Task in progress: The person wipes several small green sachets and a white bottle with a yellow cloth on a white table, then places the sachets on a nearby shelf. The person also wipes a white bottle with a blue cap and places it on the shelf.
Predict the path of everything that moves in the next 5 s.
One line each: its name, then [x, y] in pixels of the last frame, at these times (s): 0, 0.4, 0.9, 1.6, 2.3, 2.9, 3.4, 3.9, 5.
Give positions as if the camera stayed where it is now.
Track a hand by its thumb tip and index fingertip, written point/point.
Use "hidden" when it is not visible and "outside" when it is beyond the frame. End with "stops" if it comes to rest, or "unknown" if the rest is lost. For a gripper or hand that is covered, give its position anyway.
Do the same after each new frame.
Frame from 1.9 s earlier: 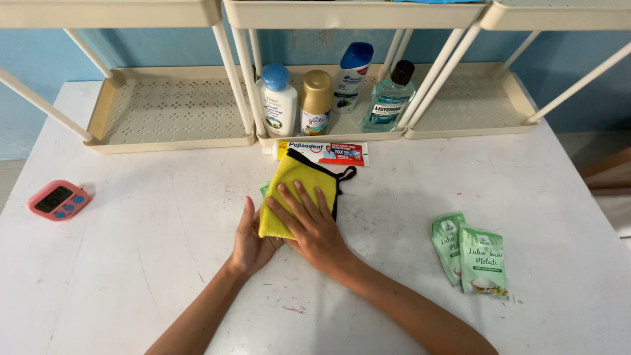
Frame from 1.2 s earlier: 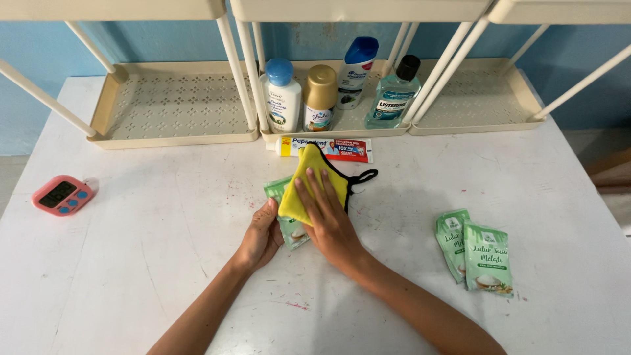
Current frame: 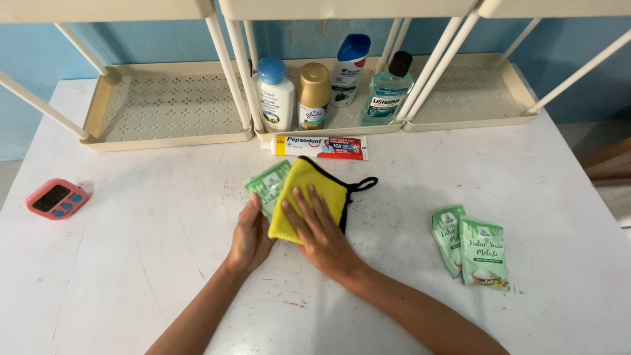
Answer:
yellow cloth with black trim: [310, 200] [315, 194] [323, 185] [320, 182] [315, 198] [311, 202] [311, 200] [309, 194] [307, 203]
green Lulur Susu Melati sachet: [273, 194] [276, 203] [299, 223] [300, 214] [286, 182] [276, 191] [278, 208] [279, 211] [273, 196]
left hand: [250, 194]/[278, 189] [250, 194]/[277, 187] [280, 210]/[301, 212] [279, 208]/[300, 213] [301, 226]/[298, 195] [276, 222]/[287, 212] [275, 214]/[293, 203] [274, 202]/[295, 200] [254, 201]/[285, 191]
right hand: [295, 239]/[285, 203] [303, 223]/[311, 181] [312, 209]/[317, 171] [325, 192]/[322, 182] [309, 226]/[310, 203] [289, 239]/[283, 203] [291, 239]/[285, 203] [295, 232]/[294, 192] [289, 242]/[279, 208]

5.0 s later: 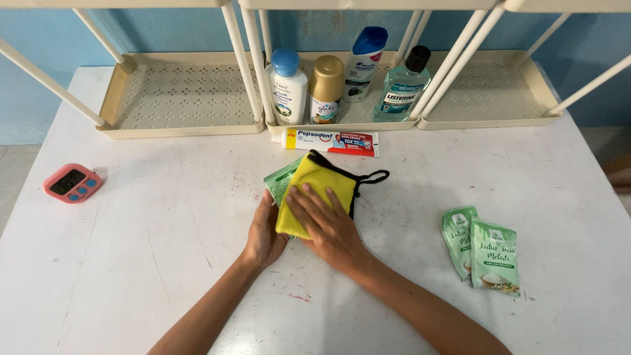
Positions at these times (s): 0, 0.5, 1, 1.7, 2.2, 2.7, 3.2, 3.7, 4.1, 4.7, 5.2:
yellow cloth with black trim: [317, 195] [325, 189] [322, 186] [317, 199] [311, 198] [351, 185] stops
green Lulur Susu Melati sachet: [282, 187] [293, 199] [288, 193] [285, 183] [272, 184] [288, 169] [357, 160] [371, 125] [431, 11] outside outside
left hand: [263, 191]/[294, 182] [283, 197]/[298, 183] [272, 192]/[291, 194] [267, 194]/[297, 191] [263, 191]/[280, 186] [267, 184]/[287, 165] [342, 140]/[337, 104] [357, 96]/[342, 49] [336, 50]/outside [293, 60]/[312, 42] [308, 85]/[323, 68]
right hand: [296, 234]/[288, 199] [306, 225]/[301, 187] [307, 220]/[300, 183] [296, 234]/[277, 208] [302, 226]/[279, 212] [298, 225]/[309, 166] [381, 156]/[367, 148] [414, 121]/[454, 80] [464, 3]/outside outside outside

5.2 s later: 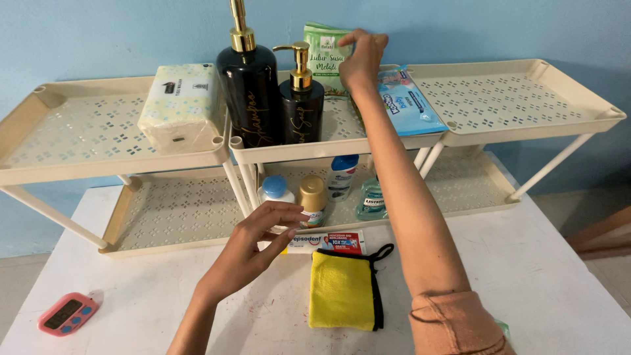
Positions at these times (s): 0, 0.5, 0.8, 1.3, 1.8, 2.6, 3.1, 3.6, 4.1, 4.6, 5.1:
yellow cloth with black trim: [344, 290] [344, 290] [344, 290] [344, 290] [340, 287] [309, 281] [297, 295] [296, 298] [297, 293] [297, 296] [299, 281]
green Lulur Susu Melati sachet: [328, 59] [334, 98] [334, 98] [334, 98] [334, 98] [334, 98] [334, 98] [334, 98] [334, 98] [334, 98] hidden
green Lulur Susu Melati sachet: [503, 329] [503, 329] [503, 329] [440, 346] [262, 301] [275, 308] [261, 295] [257, 293] [259, 294] [257, 297] [266, 317]
left hand: [294, 233]/[306, 217] [347, 305]/[357, 295] [389, 333]/[398, 328] outside/[433, 332] [253, 306]/[260, 289] [265, 310]/[284, 300] [245, 306]/[281, 295] [241, 306]/[277, 289] [244, 306]/[278, 291] [247, 307]/[277, 297] [254, 306]/[277, 305]
right hand: [351, 62]/[341, 42] [426, 276]/[430, 258] [490, 337]/[474, 312] [446, 330]/[445, 325] [316, 339]/[321, 293] [290, 323]/[288, 286] [281, 343]/[266, 311] [279, 345]/[261, 318] [281, 342]/[264, 317] [280, 336]/[260, 316] [288, 327]/[278, 294]

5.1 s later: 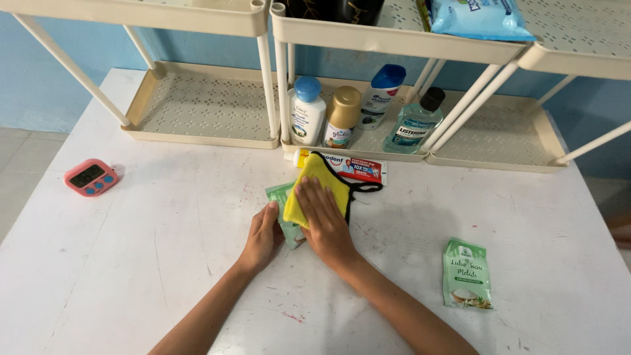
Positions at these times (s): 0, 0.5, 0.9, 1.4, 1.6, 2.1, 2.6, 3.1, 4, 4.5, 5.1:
yellow cloth with black trim: [317, 192] [322, 200] [316, 206] [318, 204] [326, 205] [312, 215] [320, 211] [326, 205] [318, 194] [335, 191] [376, 205]
green Lulur Susu Melati sachet: [284, 212] [286, 208] [283, 193] [279, 193] [292, 200] [286, 193] [288, 198] [290, 205] [291, 211] [289, 202] [300, 210]
left hand: [273, 201]/[295, 205] [267, 202]/[286, 205] [266, 201]/[288, 194] [258, 195]/[283, 188] [277, 202]/[294, 185] [276, 202]/[289, 181] [275, 199]/[291, 180] [270, 199]/[289, 182] [280, 211]/[297, 195] [259, 194]/[283, 182] [273, 202]/[296, 194]
right hand: [302, 227]/[300, 191] [303, 225]/[305, 189] [297, 237]/[293, 202] [300, 233]/[304, 195] [305, 232]/[309, 195] [291, 238]/[286, 212] [299, 241]/[296, 208] [303, 233]/[307, 196] [298, 224]/[298, 191] [329, 208]/[323, 181] [315, 221]/[322, 211]

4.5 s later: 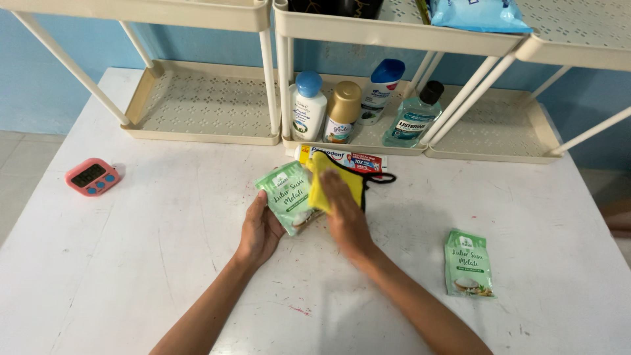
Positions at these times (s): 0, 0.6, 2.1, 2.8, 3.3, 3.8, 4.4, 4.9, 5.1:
yellow cloth with black trim: [336, 185] [377, 198] [319, 205] [339, 187] [332, 194] [362, 187] [349, 173] [318, 217] [332, 197]
green Lulur Susu Melati sachet: [290, 197] [301, 205] [289, 189] [311, 210] [297, 207] [311, 206] [318, 213] [304, 210] [299, 209]
left hand: [260, 189]/[283, 177] [274, 197]/[296, 189] [310, 229]/[299, 188] [307, 226]/[305, 195] [299, 224]/[298, 188] [298, 226]/[300, 192] [300, 236]/[306, 192] [296, 234]/[306, 201] [299, 237]/[305, 193]
right hand: [330, 202]/[324, 175] [317, 215]/[323, 206] [307, 231]/[307, 197] [332, 216]/[338, 182] [330, 218]/[318, 194] [350, 218]/[357, 193] [344, 197]/[350, 165] [309, 234]/[290, 216] [318, 229]/[316, 196]

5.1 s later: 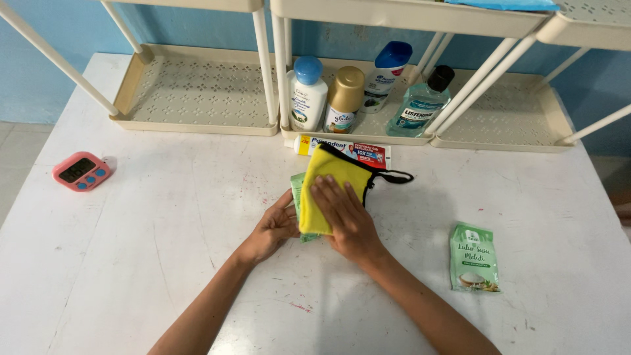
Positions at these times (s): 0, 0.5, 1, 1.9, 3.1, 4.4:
yellow cloth with black trim: [333, 189] [336, 197] [355, 176] [361, 174] [322, 201] [395, 166]
green Lulur Susu Melati sachet: [299, 202] [300, 204] [319, 205] [320, 205] hidden [313, 200]
right hand: [318, 222]/[316, 189] [320, 220]/[322, 194] [354, 194]/[360, 175] [359, 191]/[364, 170] [311, 221]/[295, 203] [390, 187]/[379, 158]

